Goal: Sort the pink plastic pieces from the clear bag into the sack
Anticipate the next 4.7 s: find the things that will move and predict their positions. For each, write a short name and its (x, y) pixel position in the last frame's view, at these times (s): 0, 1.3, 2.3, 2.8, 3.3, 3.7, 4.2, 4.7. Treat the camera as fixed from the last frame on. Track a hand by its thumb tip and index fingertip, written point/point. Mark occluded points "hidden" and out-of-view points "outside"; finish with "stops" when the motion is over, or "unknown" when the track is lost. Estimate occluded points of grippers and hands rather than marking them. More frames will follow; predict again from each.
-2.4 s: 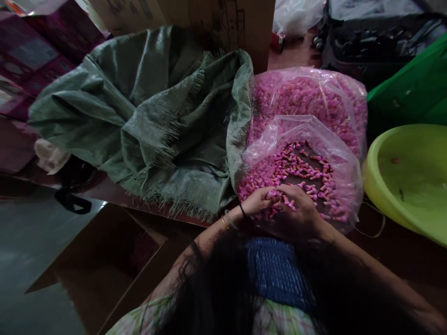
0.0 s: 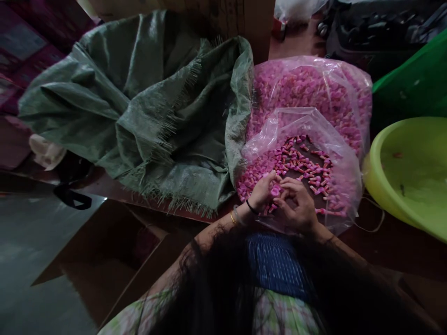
bunch of clear plastic caps: hidden hidden hidden (193, 151) (191, 153) (190, 155) (189, 157) (188, 159)
left hand: (274, 171)/(281, 182) (185, 160)/(187, 156) (209, 152)/(204, 140) (187, 144)/(192, 145) (194, 150)/(194, 147) (194, 152)/(197, 145) (207, 151)/(206, 149) (193, 158)/(189, 148)
right hand: (277, 199)/(277, 185) (291, 181)/(289, 169) (314, 163)/(309, 165) (305, 170)/(300, 166) (305, 171)/(303, 169) (303, 174)/(301, 169) (302, 172)/(300, 168) (305, 171)/(303, 164)

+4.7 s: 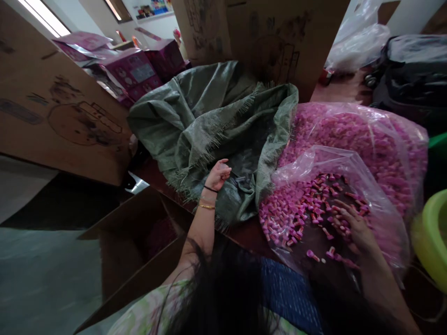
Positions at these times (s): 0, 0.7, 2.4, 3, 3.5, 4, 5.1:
bunch of pink plastic pieces: hidden (295, 212) (292, 220) (242, 179) (244, 171) (234, 172) (292, 211)
left hand: (230, 169)/(228, 160) (306, 223)/(307, 221) (301, 228)/(297, 230) (253, 172)/(255, 176) (247, 171)/(247, 168) (243, 169)/(246, 165) (303, 220)/(305, 216)
right hand: (337, 210)/(336, 202) (298, 220)/(295, 206) (305, 233)/(293, 222) (319, 216)/(314, 209) (327, 220)/(319, 213) (322, 226)/(321, 221) (311, 223)/(305, 216)

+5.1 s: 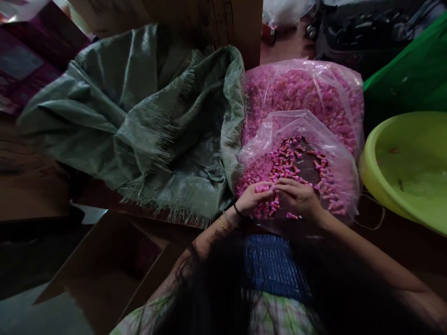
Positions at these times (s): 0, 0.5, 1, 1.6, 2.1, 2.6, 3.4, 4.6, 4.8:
bunch of pink plastic pieces: hidden hidden hidden (291, 186) (262, 192) (209, 157) hidden (201, 167) (202, 154)
left hand: (274, 193)/(276, 188) (281, 196)/(283, 188) (110, 242)/(104, 245) (234, 176)/(235, 171) (263, 199)/(268, 192) (216, 157)/(215, 154) unknown
right hand: (282, 192)/(275, 189) (286, 183)/(280, 189) (299, 173)/(296, 173) (290, 187)/(292, 183) (269, 203)/(258, 196) (316, 163)/(309, 182) (301, 182)/(299, 178) (308, 183)/(302, 177) (307, 180)/(301, 172)

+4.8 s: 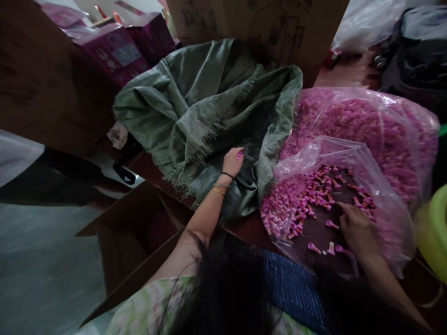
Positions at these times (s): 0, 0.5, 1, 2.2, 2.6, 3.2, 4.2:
bunch of pink plastic pieces: (240, 155) (249, 171) (300, 208) (171, 169) hidden hidden hidden
left hand: (243, 157)/(246, 153) (261, 172)/(264, 168) (310, 221)/(308, 212) (191, 168)/(189, 169) (195, 168)/(196, 174) (251, 154)/(251, 149) (250, 149)/(255, 153)
right hand: (343, 214)/(338, 204) (339, 201)/(339, 197) (314, 220)/(309, 213) (326, 204)/(318, 201) (319, 205)/(316, 199) (345, 211)/(341, 205) (332, 205)/(329, 201)

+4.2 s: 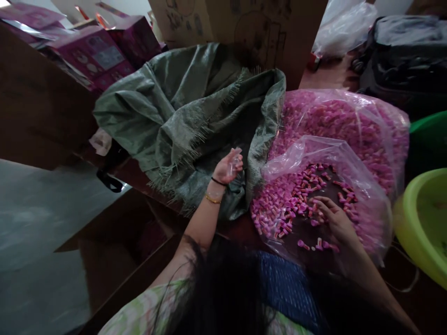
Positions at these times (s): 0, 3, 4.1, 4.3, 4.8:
bunch of pink plastic pieces: hidden hidden (286, 197) (283, 184) (225, 181)
left hand: (237, 151)/(242, 154) (296, 200)/(296, 199) (297, 205)/(292, 200) (296, 188)/(293, 184) (228, 178)/(230, 172)
right hand: (316, 201)/(314, 198) (296, 206)/(296, 200) (298, 208)/(291, 204) (297, 209)/(293, 196) (306, 203)/(304, 193)

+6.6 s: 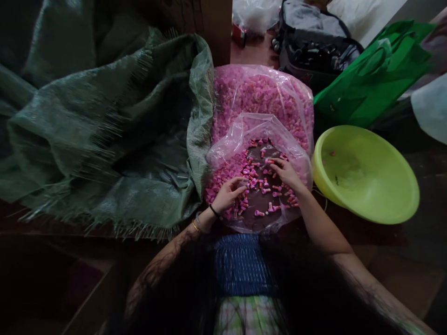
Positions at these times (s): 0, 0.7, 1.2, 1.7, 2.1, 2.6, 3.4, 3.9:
bunch of pink plastic pieces: (270, 162) (244, 188) (235, 197) outside hidden hidden hidden hidden
left hand: (249, 187)/(248, 181) (249, 193)/(250, 192) (238, 202)/(243, 196) (38, 246)/(39, 245) (165, 153)/(166, 150) (178, 140)/(181, 133) (173, 137)/(174, 128) (182, 162)/(186, 156)
right hand: (269, 165)/(265, 162) (246, 192)/(244, 183) (242, 204)/(234, 200) (263, 182)/(260, 175) (252, 186)/(252, 172) (254, 186)/(255, 182) (259, 180)/(257, 175) (258, 180)/(256, 175)

